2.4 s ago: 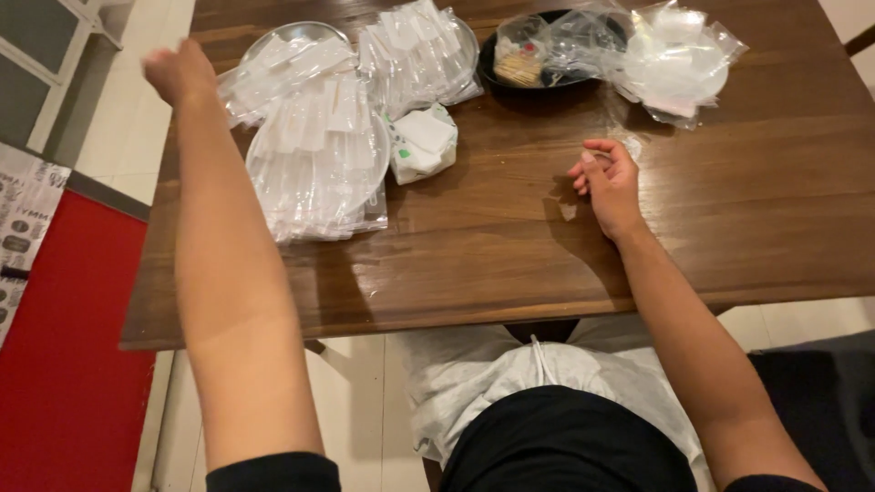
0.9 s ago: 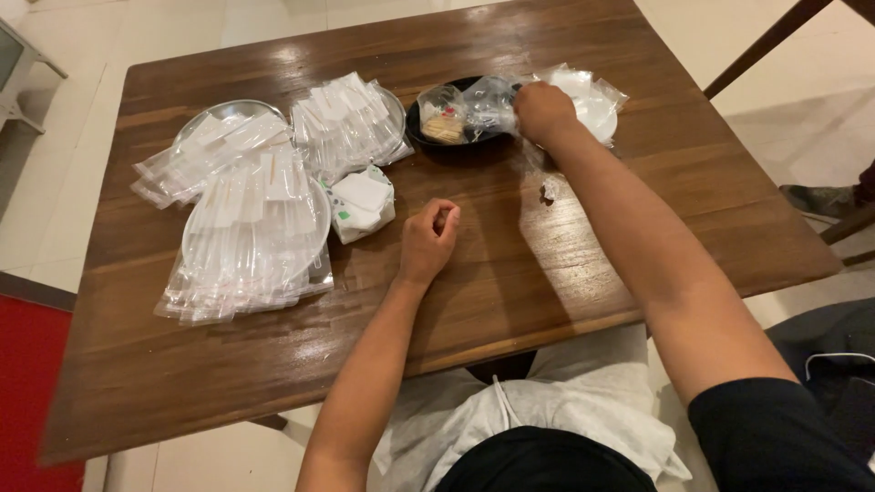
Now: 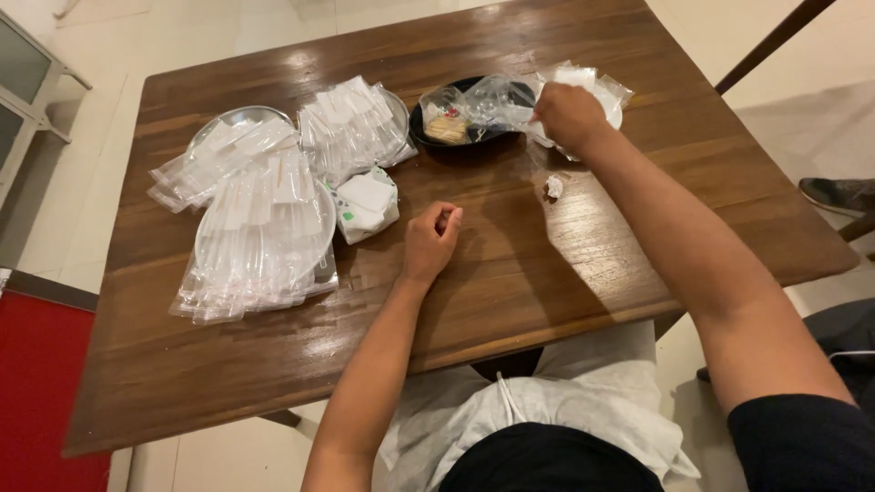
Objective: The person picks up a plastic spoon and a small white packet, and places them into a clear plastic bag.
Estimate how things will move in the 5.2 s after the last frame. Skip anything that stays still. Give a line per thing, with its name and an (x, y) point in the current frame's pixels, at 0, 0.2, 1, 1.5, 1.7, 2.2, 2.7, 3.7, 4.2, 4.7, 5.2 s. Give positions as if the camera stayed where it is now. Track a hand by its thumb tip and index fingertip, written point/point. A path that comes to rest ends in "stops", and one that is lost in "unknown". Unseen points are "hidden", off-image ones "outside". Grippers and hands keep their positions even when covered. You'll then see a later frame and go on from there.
clear plastic spoon: (520, 118) (573, 104) (437, 180) (479, 201) (481, 203) (485, 205) (476, 202) (496, 316) (493, 133) (488, 206) (497, 208)
small crumpled white tissue: (554, 187) (554, 187) (554, 187) (491, 203) (498, 194) (507, 195) (515, 196) (520, 200) (521, 195) (502, 200) (503, 201)
left hand: (458, 212)/(457, 219) (457, 210)/(459, 217) (436, 194)/(451, 212) (470, 223)/(478, 218) (476, 226)/(486, 221) (478, 227)/(487, 222) (465, 217)/(482, 231) (512, 309)/(494, 285) (491, 161)/(509, 172) (482, 216)/(487, 203) (490, 220)/(495, 205)
right hand: (533, 112)/(545, 118) (579, 100)/(583, 114) (542, 196)/(562, 161) (483, 208)/(483, 198) (495, 200)/(497, 189) (481, 215)/(485, 212) (515, 199)/(518, 193) (521, 199)/(521, 197) (523, 198)/(526, 189) (503, 206)/(503, 195) (503, 202)/(503, 197)

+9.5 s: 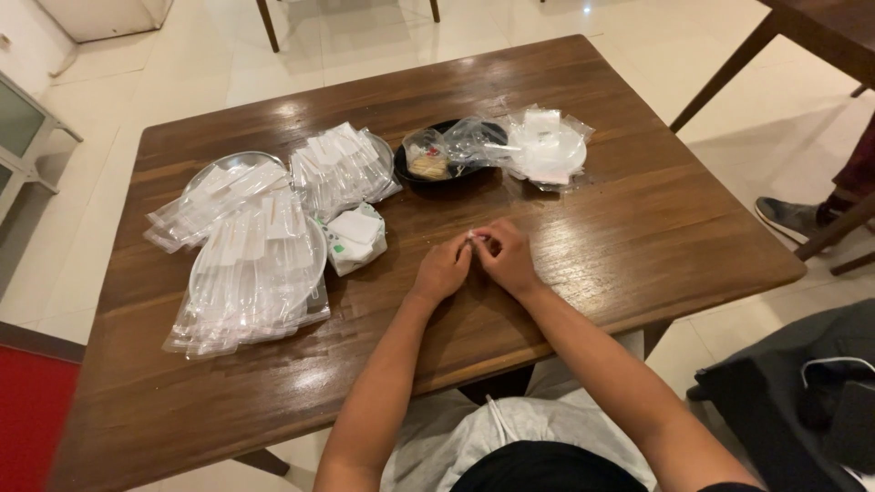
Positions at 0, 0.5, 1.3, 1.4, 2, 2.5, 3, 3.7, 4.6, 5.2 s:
clear plastic spoon: (470, 241) (478, 240) (478, 240) (474, 239) (478, 237) (477, 234) (475, 225) (478, 239) (479, 231) (480, 223)
small crumpled white tissue: (472, 234) (483, 226) (483, 225) (477, 231) (492, 227) (489, 224) (523, 209) (480, 231) (478, 219) (478, 229)
right hand: (477, 233)/(477, 229) (479, 231)/(480, 227) (479, 233)/(480, 229) (481, 232)/(482, 228) (492, 228)/(495, 226) (490, 224)/(493, 223) (521, 210)/(524, 210) (484, 222)/(490, 226) stops

